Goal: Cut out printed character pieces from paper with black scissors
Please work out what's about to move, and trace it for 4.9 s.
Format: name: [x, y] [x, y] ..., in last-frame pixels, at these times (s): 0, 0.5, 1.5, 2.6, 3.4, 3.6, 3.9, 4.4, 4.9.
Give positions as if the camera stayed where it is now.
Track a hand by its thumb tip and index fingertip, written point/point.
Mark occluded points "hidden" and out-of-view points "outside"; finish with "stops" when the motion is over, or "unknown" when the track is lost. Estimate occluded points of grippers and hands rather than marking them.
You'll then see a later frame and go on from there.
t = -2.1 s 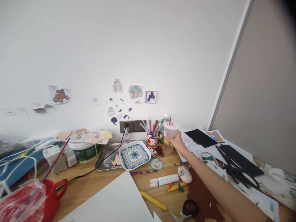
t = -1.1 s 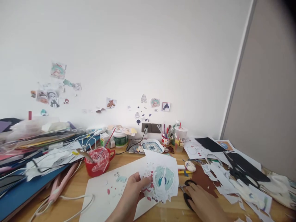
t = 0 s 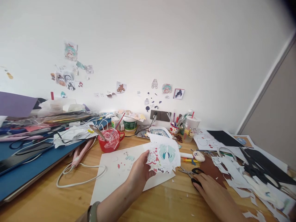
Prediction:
black-handled scissors: [192, 174] [192, 175] hidden [201, 186] [184, 198] [185, 198] [185, 199] [189, 201] [190, 202]
paper sheet printed with teal and red character pieces: [163, 155] [164, 150] [189, 199] [164, 154] [167, 156] [166, 157] [166, 158] [171, 157] [177, 158]
left hand: [150, 151]/[156, 151] [150, 148]/[157, 147] [170, 177]/[175, 188] [168, 169]/[166, 169] [173, 176]/[173, 172] [172, 176]/[173, 172] [172, 176]/[173, 172] [173, 176]/[174, 167] [175, 178]/[173, 163]

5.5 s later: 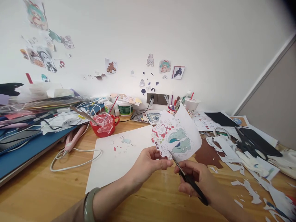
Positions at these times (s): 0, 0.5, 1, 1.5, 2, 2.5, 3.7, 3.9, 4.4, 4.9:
black-handled scissors: [184, 175] [185, 175] [185, 174] [186, 176] [184, 174] [182, 173] [180, 176] [186, 170] [190, 166] [186, 162]
paper sheet printed with teal and red character pieces: [177, 137] [195, 154] [195, 158] [195, 158] [189, 159] [208, 161] stops
small white paper cutout: hidden hidden hidden hidden hidden [165, 156] [169, 158] [171, 159] [175, 167] [175, 170]
left hand: [174, 163]/[172, 156] [170, 157]/[167, 157] [169, 156]/[166, 157] [168, 158]/[166, 159] [166, 157]/[164, 159] [165, 154]/[163, 156] [170, 161]/[168, 161] [171, 161]/[168, 162] [176, 170]/[171, 169] [173, 169]/[172, 171]
right hand: [174, 187]/[176, 175] [176, 186]/[176, 174] [176, 185]/[177, 175] [178, 191]/[175, 179] [177, 183]/[177, 180] [179, 173]/[182, 190] [171, 181]/[170, 174] [173, 174]/[175, 164] [177, 167]/[179, 157] [175, 166]/[174, 153]

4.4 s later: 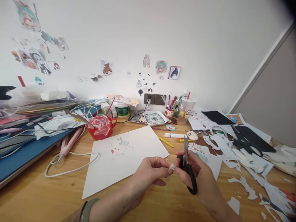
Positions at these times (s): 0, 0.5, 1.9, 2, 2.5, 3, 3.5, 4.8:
black-handled scissors: [187, 165] [183, 162] [178, 176] stops
small white paper cutout: [172, 167] [172, 171] [167, 157] [167, 157] [167, 156] [167, 156] [166, 156] [163, 155]
left hand: [173, 170]/[169, 169] [171, 169]/[169, 171] [165, 157]/[164, 160] [165, 157]/[164, 160] [165, 157]/[164, 160] [165, 157]/[164, 159] [164, 156]/[163, 157] [163, 154]/[161, 156]
right hand: [174, 167]/[177, 157] [172, 167]/[172, 153] [167, 186]/[167, 175] [168, 186]/[167, 176] [168, 186]/[169, 175] [170, 187]/[170, 176] [170, 188]/[170, 177] [169, 187]/[171, 179]

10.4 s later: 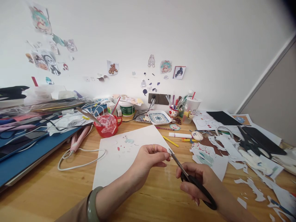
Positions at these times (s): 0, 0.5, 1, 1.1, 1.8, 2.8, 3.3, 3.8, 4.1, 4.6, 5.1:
black-handled scissors: [186, 175] [186, 175] [186, 174] [186, 174] [184, 173] [184, 172] [180, 173] [182, 174] [183, 176] stops
left hand: [171, 154]/[169, 155] [170, 153]/[168, 154] [170, 151]/[168, 153] [170, 151]/[169, 154] [170, 153]/[168, 154] [166, 149]/[165, 152] [168, 151]/[167, 154] [171, 156]/[170, 157] [173, 158]/[171, 159] stops
right hand: [176, 183]/[178, 180] [176, 184]/[178, 180] [175, 182]/[178, 177] [175, 180]/[178, 176] [174, 180]/[176, 177] [176, 181]/[176, 177] [170, 178]/[172, 174] [171, 180]/[173, 175] [174, 182]/[173, 176] [176, 187]/[175, 179] [174, 185]/[175, 179]

